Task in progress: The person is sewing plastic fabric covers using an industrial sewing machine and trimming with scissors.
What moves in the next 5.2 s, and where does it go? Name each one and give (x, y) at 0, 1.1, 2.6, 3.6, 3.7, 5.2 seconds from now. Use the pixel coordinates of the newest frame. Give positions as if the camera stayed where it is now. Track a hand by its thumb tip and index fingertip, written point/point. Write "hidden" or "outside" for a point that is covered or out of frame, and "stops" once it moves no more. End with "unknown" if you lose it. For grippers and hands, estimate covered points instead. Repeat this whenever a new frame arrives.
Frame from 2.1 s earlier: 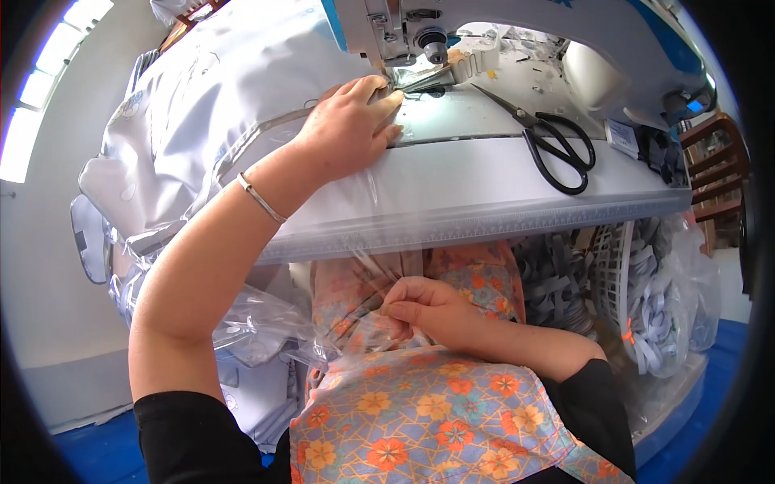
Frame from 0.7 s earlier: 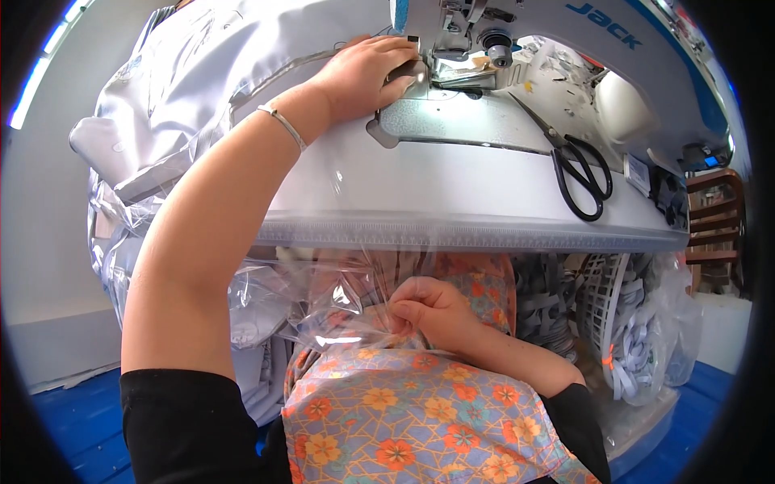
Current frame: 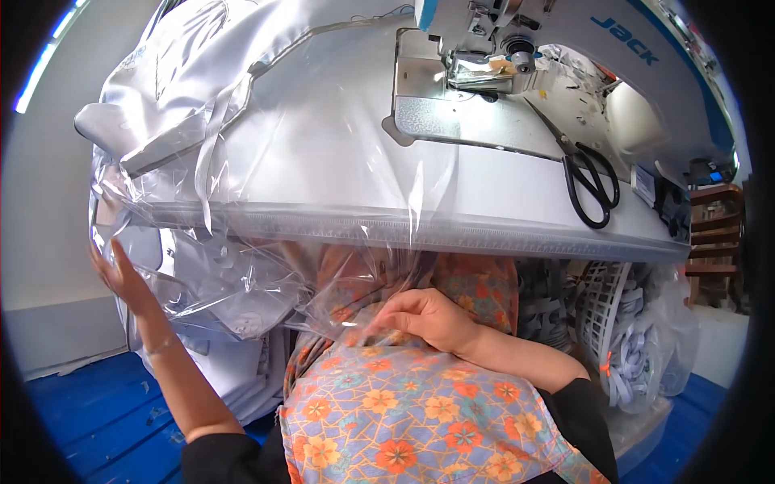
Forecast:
white fabric cover with clear plastic panel and gray trim: (230, 157) (228, 158) (235, 160) (231, 166) (233, 166) (245, 143)
left hand: (116, 232)/(97, 234) (103, 319)/(107, 305) (73, 288)/(81, 277) (80, 236)/(87, 227) (79, 237)/(86, 227) (414, 229)/(442, 189)
right hand: (383, 318)/(373, 322) (387, 287)/(385, 287) (401, 336)/(394, 343) (375, 282)/(373, 270) (379, 284)/(376, 275) (355, 307)/(347, 291)

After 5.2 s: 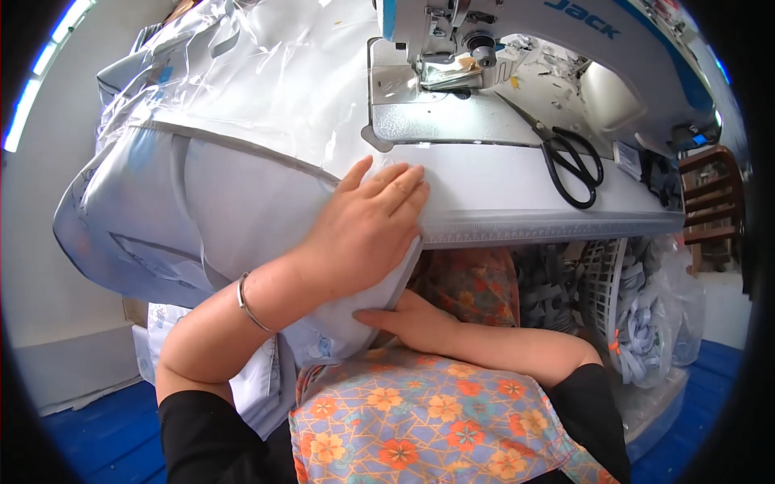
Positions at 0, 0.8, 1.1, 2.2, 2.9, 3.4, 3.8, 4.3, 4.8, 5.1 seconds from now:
white fabric cover with clear plastic panel and gray trim: (236, 163) (241, 149) (246, 148) (248, 128) (221, 156) (227, 137) (227, 141) (225, 154) (225, 153) (208, 143)
black-handled scissors: (553, 142) (553, 142) (553, 142) (553, 142) (543, 178) (419, 114) (447, 142) (591, 166) stops
left hand: (404, 229)/(427, 187) (410, 142)/(426, 125) (411, 138)/(425, 117) (415, 109)/(412, 80) (373, 90)/(387, 59) (379, 96)/(381, 65) (385, 114)/(386, 77) (107, 231)/(75, 219) (98, 243)/(81, 241) (63, 213)/(56, 212)
right hand: (356, 311)/(347, 297) (373, 283)/(356, 273) (370, 304)/(352, 294) (492, 68)/(492, 62) (563, 218)/(542, 164) (426, 87)/(405, 125) (443, 135)/(429, 154) (484, 234)/(449, 199) (404, 257)/(375, 245) (398, 261)/(379, 241)

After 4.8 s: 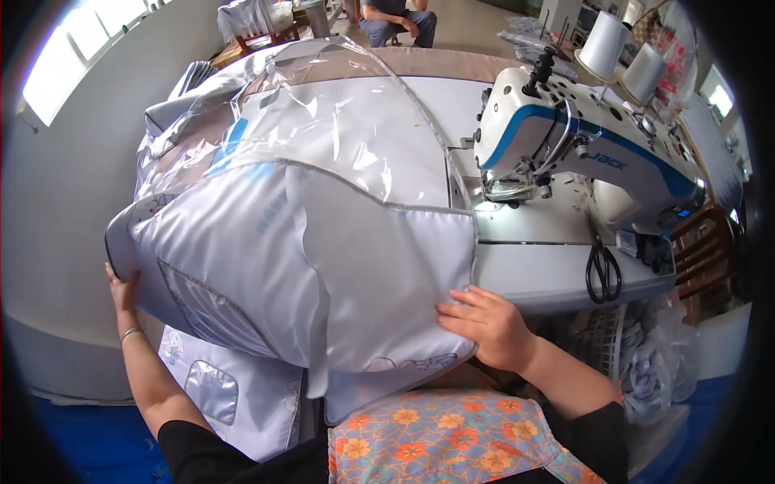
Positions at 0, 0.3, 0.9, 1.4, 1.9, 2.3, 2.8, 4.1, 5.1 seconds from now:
white fabric cover with clear plastic panel and gray trim: (297, 224) (291, 214) (307, 67) hidden hidden hidden hidden hidden hidden
white cartoon-print fabric panel with pocket: (224, 390) (224, 390) (224, 390) (224, 390) (228, 355) (197, 346) (195, 250) (313, 219) (313, 232)
left hand: (131, 269)/(112, 260) (103, 228)/(94, 222) outside (251, 363)/(240, 358) (304, 368)/(298, 351) (230, 368)/(236, 367) (202, 123)/(202, 122) (365, 124)/(366, 111) (362, 124)/(363, 111)
right hand: (463, 330)/(443, 321) (458, 333)/(445, 318) (309, 104)/(311, 100) (400, 283)/(378, 242) (441, 308)/(384, 276) (443, 294)/(389, 266) (333, 355)/(334, 304) (556, 471)/(562, 468) (563, 466)/(566, 465)

